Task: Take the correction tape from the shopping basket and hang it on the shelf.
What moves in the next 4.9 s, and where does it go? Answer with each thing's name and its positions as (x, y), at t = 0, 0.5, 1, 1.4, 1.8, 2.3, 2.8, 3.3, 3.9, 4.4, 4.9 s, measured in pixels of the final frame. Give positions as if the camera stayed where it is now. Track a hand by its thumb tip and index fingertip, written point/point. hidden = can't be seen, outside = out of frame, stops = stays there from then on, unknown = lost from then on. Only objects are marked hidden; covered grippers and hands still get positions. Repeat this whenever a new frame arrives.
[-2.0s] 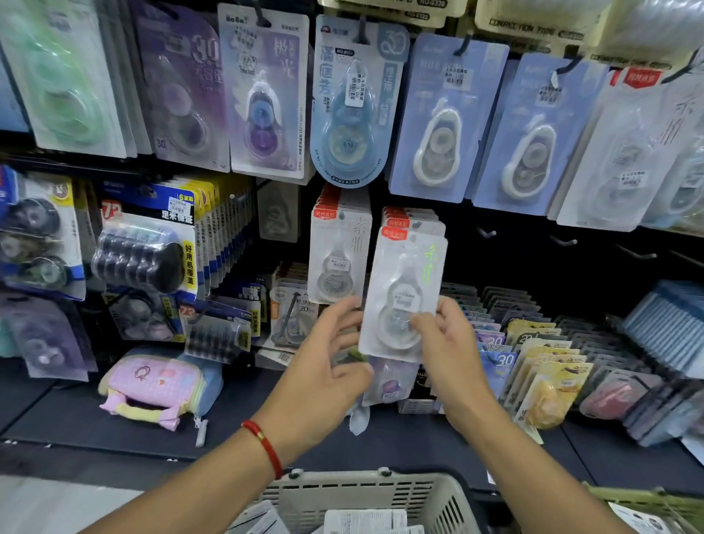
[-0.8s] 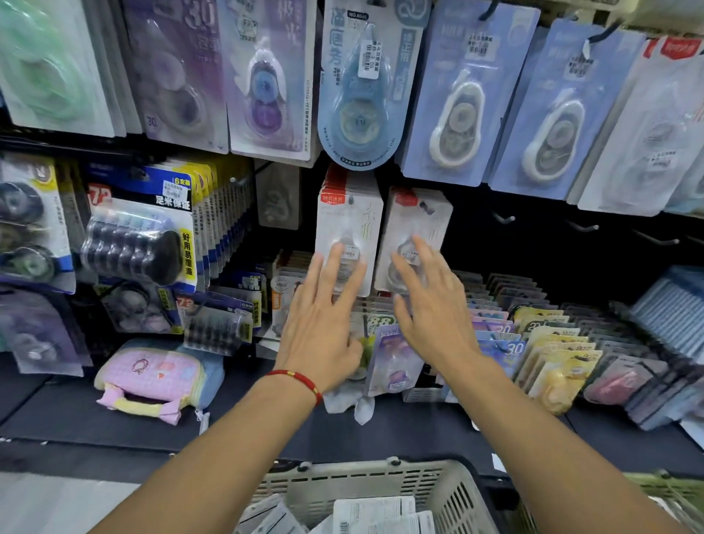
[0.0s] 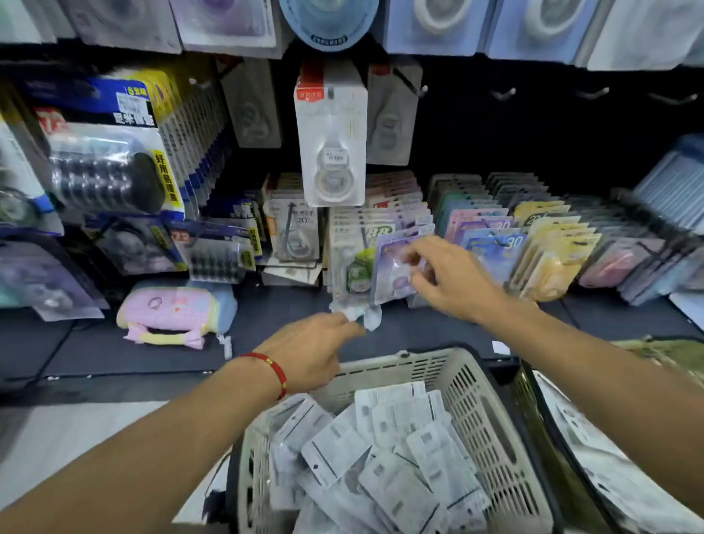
white correction tape pack: hidden hidden (364, 473) (337, 462) (329, 459) (350, 447) (324, 474) (341, 446) (324, 440) (323, 421) (366, 392)
white correction tape pack: hidden hidden hidden hidden (414, 464) (381, 464) (344, 472) (351, 442) (336, 440) (335, 426) (377, 398)
white correction tape pack: hidden hidden hidden hidden hidden hidden (399, 432) (393, 451) (354, 443) (351, 433) (396, 413)
left hand: (329, 353)/(361, 329) (327, 521)/(342, 488) (360, 502)/(360, 476) (338, 476)/(330, 452) (328, 472)/(328, 447) (366, 461)/(359, 445) (358, 496)/(334, 461) (359, 467)/(346, 422) (362, 487)/(340, 439) (353, 465)/(323, 412) (424, 452)/(378, 379)
right hand: (416, 267)/(408, 261) outside/(399, 477) (398, 455)/(404, 432) outside/(427, 446) (429, 518)/(414, 454) (401, 420)/(398, 425) (410, 425)/(427, 400) (406, 428)/(398, 413) (409, 417)/(419, 413) (409, 409)/(416, 408) (410, 350)/(402, 364)

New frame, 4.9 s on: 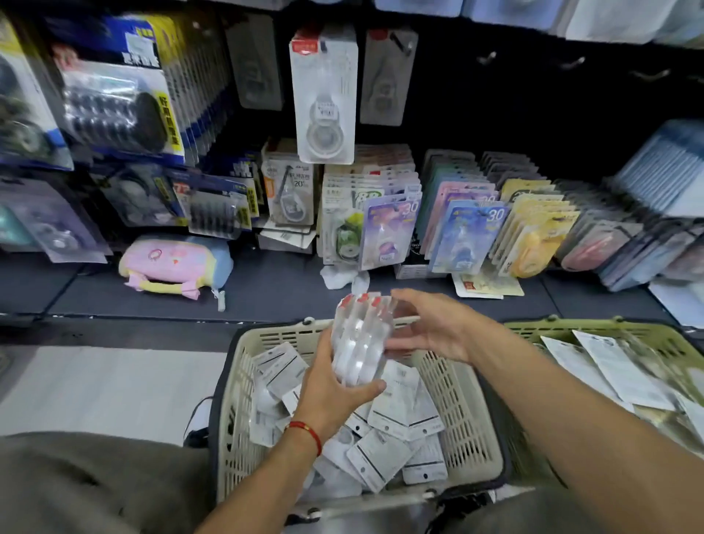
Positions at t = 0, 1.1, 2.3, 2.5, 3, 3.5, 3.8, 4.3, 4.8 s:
white correction tape pack: (341, 330) (258, 142) (277, 146) (277, 152) (264, 146) (272, 145) (287, 148) (307, 171) (331, 164)
white correction tape pack: (351, 336) (267, 132) (290, 130) (289, 143) (308, 153) (322, 155) (341, 150) (411, 112) (396, 78)
white correction tape pack: (362, 339) (294, 34) (317, 28) (371, 44) (404, 43) outside outside outside hidden
white correction tape pack: (374, 340) (412, 109) (399, 16) (399, 16) (399, 16) hidden hidden hidden hidden
left hand: (389, 385)/(353, 320) (313, 150)/(287, 125) (340, 137)/(306, 125) (319, 136)/(306, 128) (306, 128)/(293, 127) (324, 132)/(304, 122) (325, 130)/(312, 120) (302, 154)/(300, 131) (323, 158)/(323, 120)
right hand: (384, 297)/(377, 309) (424, 120)/(423, 118) (341, 153)/(346, 153) (391, 136)/(392, 133) (426, 102)/(429, 101) (376, 145)/(377, 153) (359, 158)/(370, 157) (431, 107)/(436, 110) (385, 157)/(386, 158)

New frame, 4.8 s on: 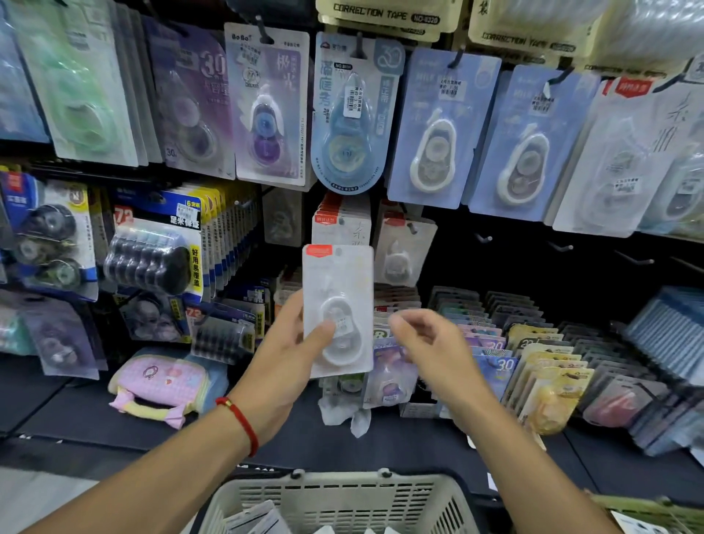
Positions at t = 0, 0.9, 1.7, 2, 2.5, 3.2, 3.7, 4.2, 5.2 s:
white correction tape pack: (339, 310) (415, 280) (406, 237) (397, 241) stops
left hand: (331, 320)/(334, 286) (382, 363)/(383, 292) (334, 331)/(346, 268) (305, 364)/(324, 327) outside outside outside outside outside
right hand: (391, 318)/(392, 317) (432, 282)/(422, 286) (385, 290)/(385, 244) (392, 309)/(390, 289) outside outside outside outside outside

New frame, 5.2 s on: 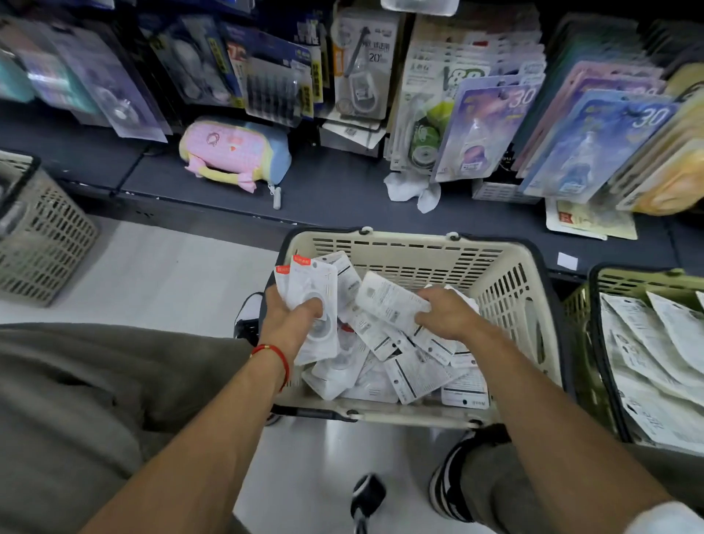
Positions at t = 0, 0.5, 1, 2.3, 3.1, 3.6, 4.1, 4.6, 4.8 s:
white correction tape pack: (286, 292) (344, 302) (325, 316) (333, 303) (424, 99) outside outside outside outside
white correction tape pack: (313, 308) (355, 314) (333, 329) (340, 314) (436, 111) outside outside outside outside
white correction tape pack: (393, 303) (365, 329) (350, 325) (347, 323) (445, 118) outside outside outside outside
white correction tape pack: hidden hidden (449, 317) (372, 319) (474, 96) outside outside outside outside
white correction tape pack: hidden hidden hidden (462, 327) (534, 97) outside outside outside hidden
left hand: (317, 305)/(297, 285) (370, 313)/(378, 314) (359, 318)/(346, 303) (379, 318)/(356, 294) (491, 92)/(484, 79) outside outside outside outside
right hand: (420, 316)/(406, 310) (406, 318)/(364, 289) (434, 354)/(434, 304) (473, 324)/(463, 316) outside outside outside outside outside

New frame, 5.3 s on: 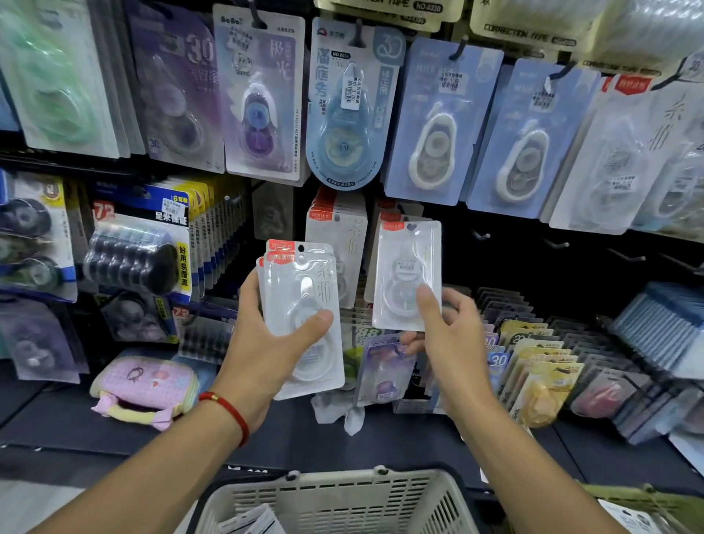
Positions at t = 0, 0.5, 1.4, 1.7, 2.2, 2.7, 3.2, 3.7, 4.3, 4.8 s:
white correction tape pack: (262, 292) (278, 303) (280, 311) (273, 307) (271, 308) (294, 313) (305, 332) (319, 332) (410, 282) (398, 275)
white correction tape pack: (271, 308) (285, 320) (319, 322) (312, 323) (308, 325) (347, 324) (414, 288) (394, 261) (394, 261) hidden
white correction tape pack: (305, 323) (319, 330) (411, 278) (400, 256) (393, 246) (400, 252) (400, 252) hidden hidden hidden
left hand: (332, 318)/(278, 259) (347, 320)/(301, 271) (333, 345)/(301, 271) (329, 345)/(291, 271) (326, 348)/(288, 272) (355, 345)/(314, 273) (314, 343)/(289, 272) (319, 353)/(304, 281) (359, 379)/(365, 307) (329, 389)/(354, 351)
right hand: (422, 286)/(432, 287) (338, 342)/(343, 337) (423, 283)/(427, 285) (413, 332)/(414, 297) (395, 310)/(382, 270) (361, 332)/(360, 341) (431, 288)/(424, 297) (384, 329)/(378, 342) (426, 287)/(417, 288) (423, 322)/(413, 339)

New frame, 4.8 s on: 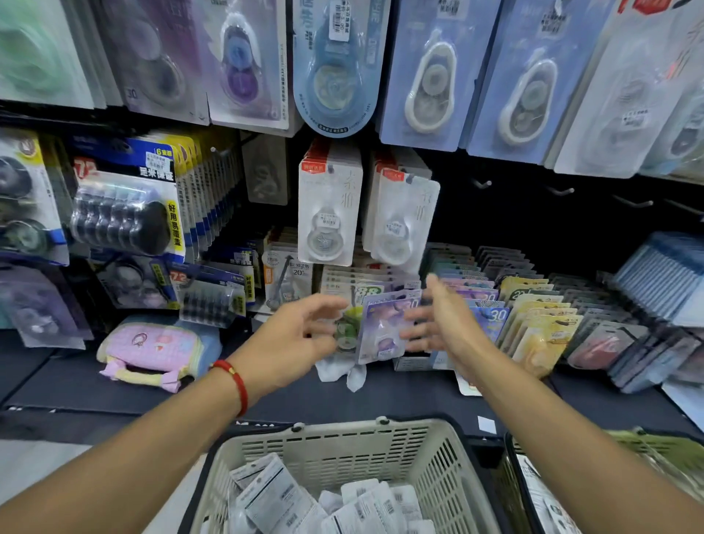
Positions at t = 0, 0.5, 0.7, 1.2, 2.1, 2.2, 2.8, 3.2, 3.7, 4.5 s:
white correction tape pack: hidden hidden hidden outside (237, 520) (237, 521) outside (264, 465) (356, 270) (250, 232)
white correction tape pack: hidden (276, 504) (272, 503) (278, 509) outside outside outside (286, 487) (386, 294) (296, 243)
white correction tape pack: hidden hidden hidden hidden outside (360, 532) (306, 528) (316, 456) (430, 282) (406, 224)
left hand: (329, 342)/(352, 304) (207, 515)/(241, 482) outside/(229, 495) outside/(237, 497) outside/(253, 515) outside/(253, 519) outside/(280, 521) (321, 486)/(299, 443) (401, 315)/(375, 254) (313, 273)/(276, 224)
right hand: (422, 277)/(413, 295) (333, 513)/(335, 486) (284, 527)/(293, 464) (277, 493)/(284, 477) outside/(354, 527) outside/(362, 511) (308, 499)/(300, 514) (319, 435)/(326, 423) (440, 271)/(425, 276) (413, 230)/(441, 220)

